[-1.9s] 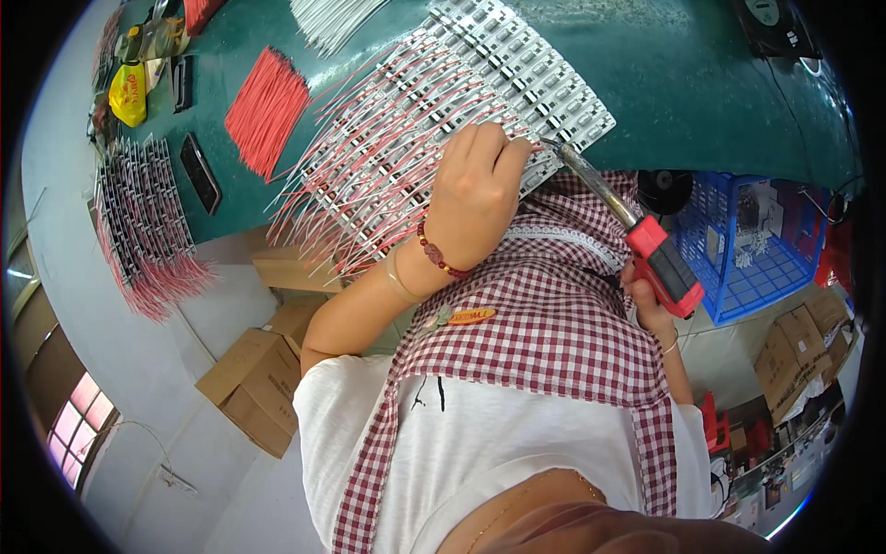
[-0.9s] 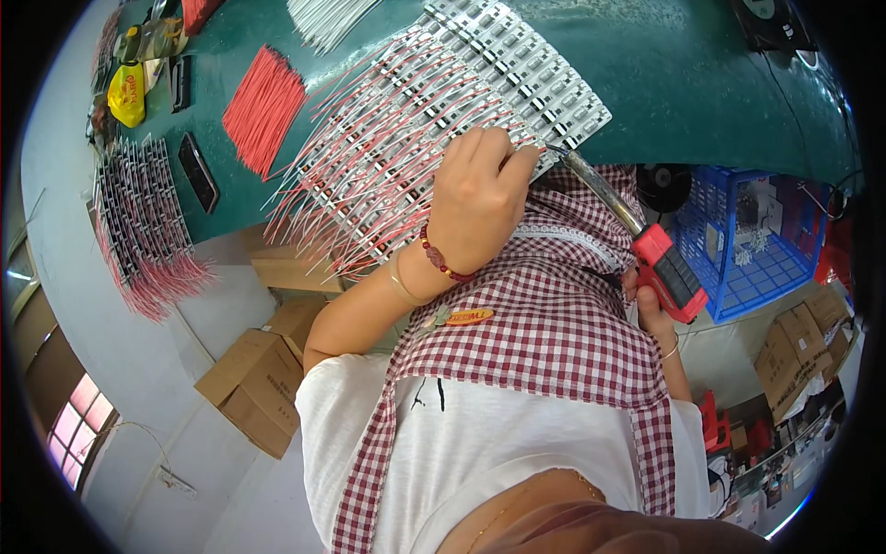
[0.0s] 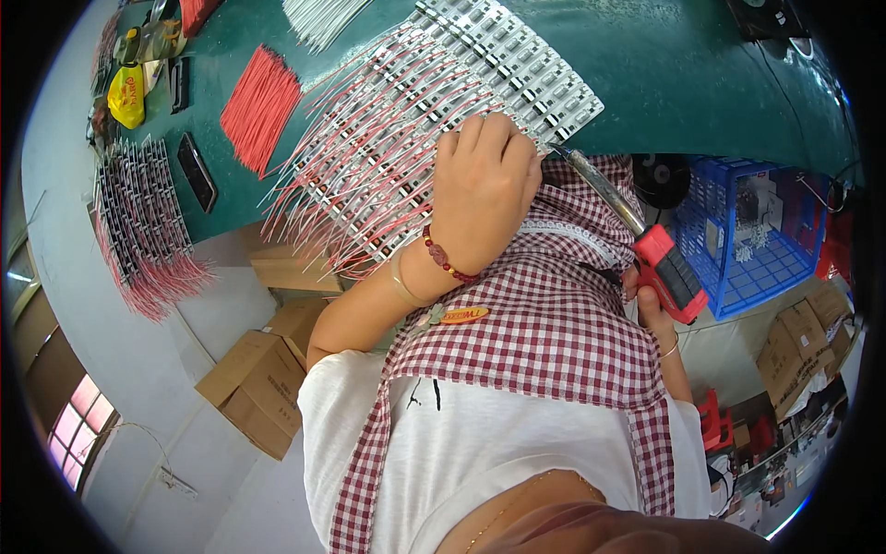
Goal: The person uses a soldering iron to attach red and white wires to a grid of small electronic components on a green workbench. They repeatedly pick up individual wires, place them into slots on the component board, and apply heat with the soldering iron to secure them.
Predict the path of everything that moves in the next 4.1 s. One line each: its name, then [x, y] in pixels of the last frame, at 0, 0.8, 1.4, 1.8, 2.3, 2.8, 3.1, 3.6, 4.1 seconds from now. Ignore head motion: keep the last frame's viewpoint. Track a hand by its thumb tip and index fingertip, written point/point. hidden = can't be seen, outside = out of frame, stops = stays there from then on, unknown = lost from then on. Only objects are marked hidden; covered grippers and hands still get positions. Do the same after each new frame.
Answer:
red soldering gun: [658, 255] [652, 256] [662, 257] [716, 218] [744, 186] [743, 172] [726, 175] [765, 222] [783, 225]
circuit panel with red and white wires: [443, 120] [439, 122] [440, 126] [427, 130] [101, 263] [121, 219] [113, 218] stops
left hand: [527, 156]/[526, 154] [526, 153]/[524, 151] [526, 160]/[525, 139] [452, 198]/[460, 147] [53, 292]/[43, 268] [115, 215]/[113, 220] [103, 185]/[92, 202] unknown
right hand: [632, 290]/[628, 278] [626, 286]/[624, 276] [639, 288]/[632, 271] [704, 263]/[686, 214] [738, 217]/[721, 177] [741, 206]/[721, 157] [725, 210]/[704, 161] [756, 257]/[735, 192] [773, 262]/[754, 197]

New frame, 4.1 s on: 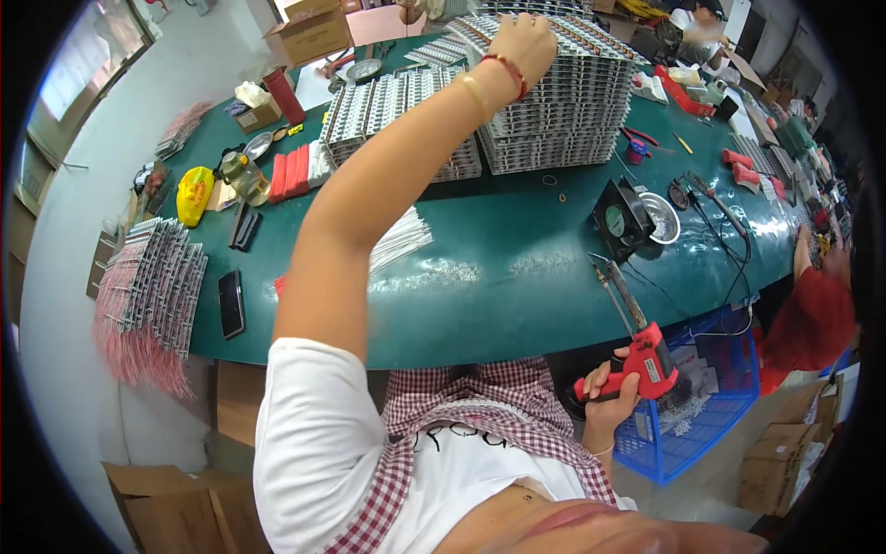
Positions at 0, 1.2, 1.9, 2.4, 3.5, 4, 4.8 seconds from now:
red soldering gun: [644, 353] [613, 311] [621, 304] hidden hidden [596, 292] [487, 301]
white circuit panel: [551, 37] [478, 299] stops
small bunch of white wires: hidden hidden hidden [373, 201] [367, 226] [348, 294] [391, 354]
left hand: [535, 53]/[535, 45] [501, 360]/[491, 322] [405, 211]/[404, 208] [377, 207]/[383, 202] [393, 226]/[390, 229] [344, 284]/[353, 271] [409, 352]/[415, 343]
right hand: [642, 375]/[621, 350] [621, 319]/[594, 310] [631, 315]/[604, 307] unknown

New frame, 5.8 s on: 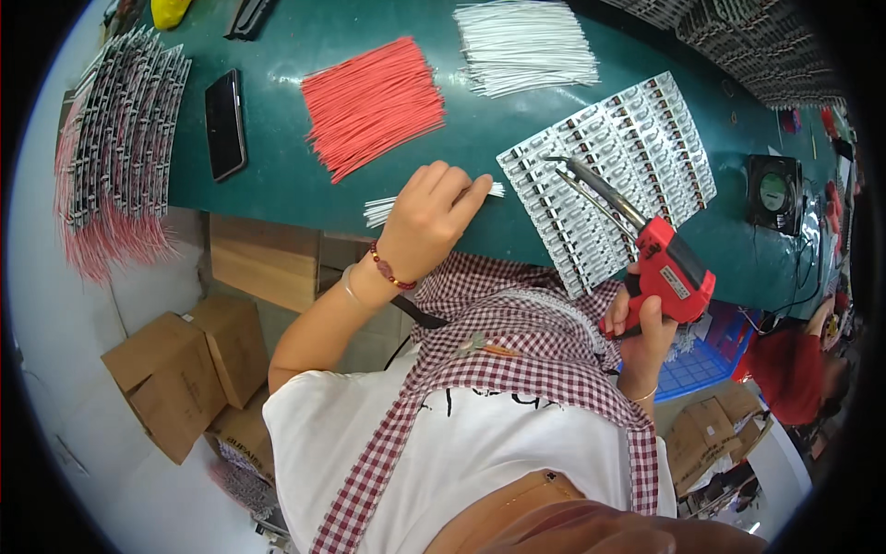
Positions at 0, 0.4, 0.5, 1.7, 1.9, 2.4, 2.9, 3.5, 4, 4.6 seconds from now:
red soldering gun: [659, 258] [619, 245] [613, 246] [613, 248] [609, 249] [624, 257] [622, 262] [614, 269] [621, 269] [615, 279]
small bunch of white wires: [432, 201] [439, 187] [439, 188] [437, 186] [436, 186] [436, 179] [437, 187] [441, 197] [440, 194] [445, 207]
left hand: [460, 200]/[487, 176] [466, 187]/[491, 160] [467, 187]/[491, 160] [469, 185]/[493, 160] [468, 185]/[492, 158] [472, 181]/[491, 157] [468, 184]/[487, 163] [474, 195]/[495, 174] [476, 191]/[491, 173] [480, 210]/[504, 184]
right hand: [651, 298]/[631, 262] [604, 283]/[598, 260] [597, 282]/[595, 265] [601, 279]/[596, 293] [596, 281]/[596, 290] [602, 293]/[608, 269] [601, 296]/[605, 270] [589, 304]/[591, 295] [599, 304]/[604, 277] [593, 314]/[596, 295]

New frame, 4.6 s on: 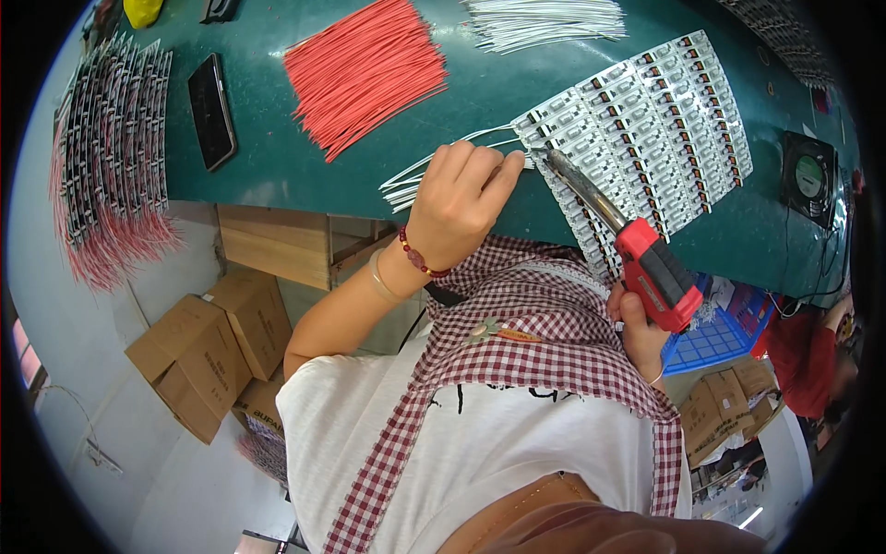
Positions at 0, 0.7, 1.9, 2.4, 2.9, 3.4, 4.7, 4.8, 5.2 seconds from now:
red soldering gun: [642, 258] [649, 272] [646, 279] [654, 281] [644, 287] [651, 291] [642, 290] [650, 293] [654, 293]
small bunch of white wires: [454, 180] [464, 190] [463, 186] [469, 195] [471, 199] [472, 199] [485, 209] stops
left hand: [494, 182]/[519, 153] [499, 193]/[524, 166] [502, 190]/[525, 165] [503, 196]/[532, 172] [505, 198]/[533, 175] [507, 198]/[532, 176] [514, 208]/[540, 187] stops
right hand: [618, 295]/[621, 272] [622, 310]/[623, 284] [617, 314]/[619, 291] [633, 323]/[631, 279] [609, 318]/[611, 303] [613, 325]/[615, 308] stops

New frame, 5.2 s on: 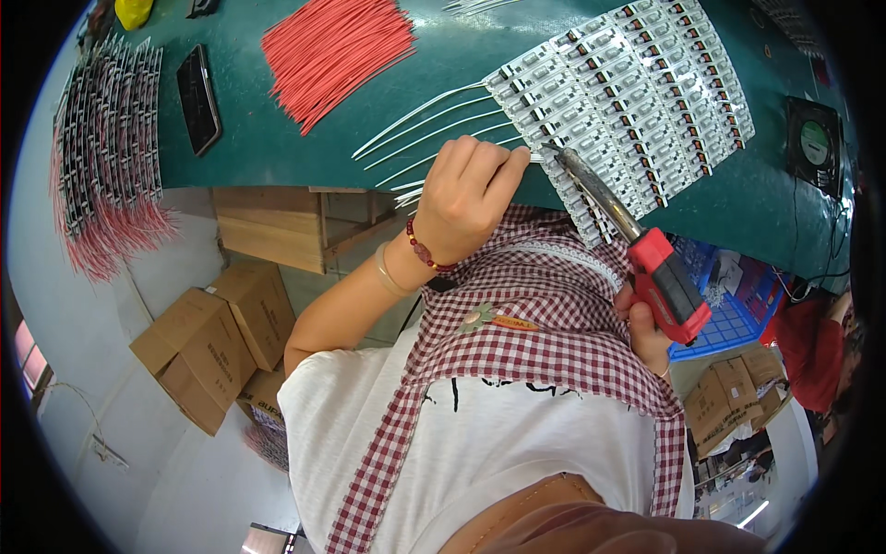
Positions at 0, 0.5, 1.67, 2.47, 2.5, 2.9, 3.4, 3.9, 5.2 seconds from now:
red soldering gun: [656, 267] [662, 272] [645, 279] [646, 284] [645, 284] [651, 287] [652, 287] [654, 289] [646, 286]
small bunch of white wires: [467, 177] [465, 182] [475, 195] [481, 203] [482, 203] [482, 202] [481, 202] [476, 208] [487, 207]
left hand: [500, 173]/[521, 150] [500, 182]/[526, 157] [505, 198]/[535, 173] [513, 206]/[541, 182] [514, 206]/[542, 181] [512, 205]/[540, 181] [511, 201]/[540, 178] [509, 207]/[539, 186] [522, 202]/[542, 188]
right hand: [616, 305]/[619, 287] [630, 314]/[623, 290] [613, 313]/[616, 298] [617, 319]/[616, 306] [616, 318]/[616, 306] [617, 321]/[617, 307] [617, 322]/[617, 308] [621, 323]/[617, 309] [616, 318]/[615, 306]

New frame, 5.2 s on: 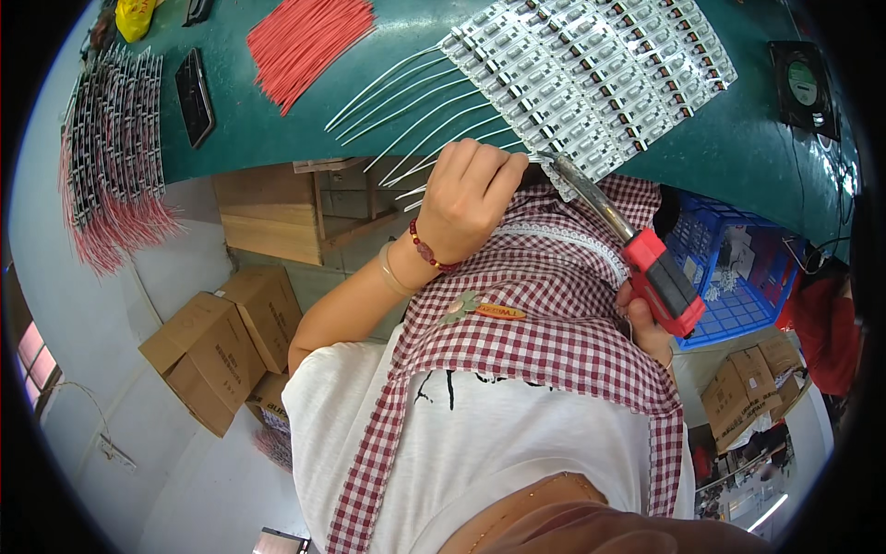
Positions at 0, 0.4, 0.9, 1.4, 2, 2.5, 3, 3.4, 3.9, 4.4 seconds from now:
red soldering gun: [649, 263] [656, 263] [659, 262] [659, 267] [649, 271] [658, 276] [649, 273] [655, 276] [655, 280] [657, 283]
small bunch of white wires: [468, 180] [467, 178] [467, 181] [472, 188] [475, 189] [475, 194] [482, 192] [481, 190] [487, 201] [487, 198]
left hand: [505, 174]/[522, 156] [504, 170]/[521, 155] [503, 175]/[520, 156] [505, 185]/[526, 164] [504, 188]/[528, 165] [510, 199]/[536, 175] [513, 194]/[537, 172] [513, 191]/[535, 172] [524, 201]/[542, 179] [522, 197]/[541, 181]
right hand: [618, 298]/[618, 287] [621, 302]/[618, 289] [622, 303]/[620, 288] [632, 307]/[624, 290] [618, 302]/[621, 292] [630, 313]/[624, 303] [621, 303]/[623, 294] [627, 312]/[623, 300] stops

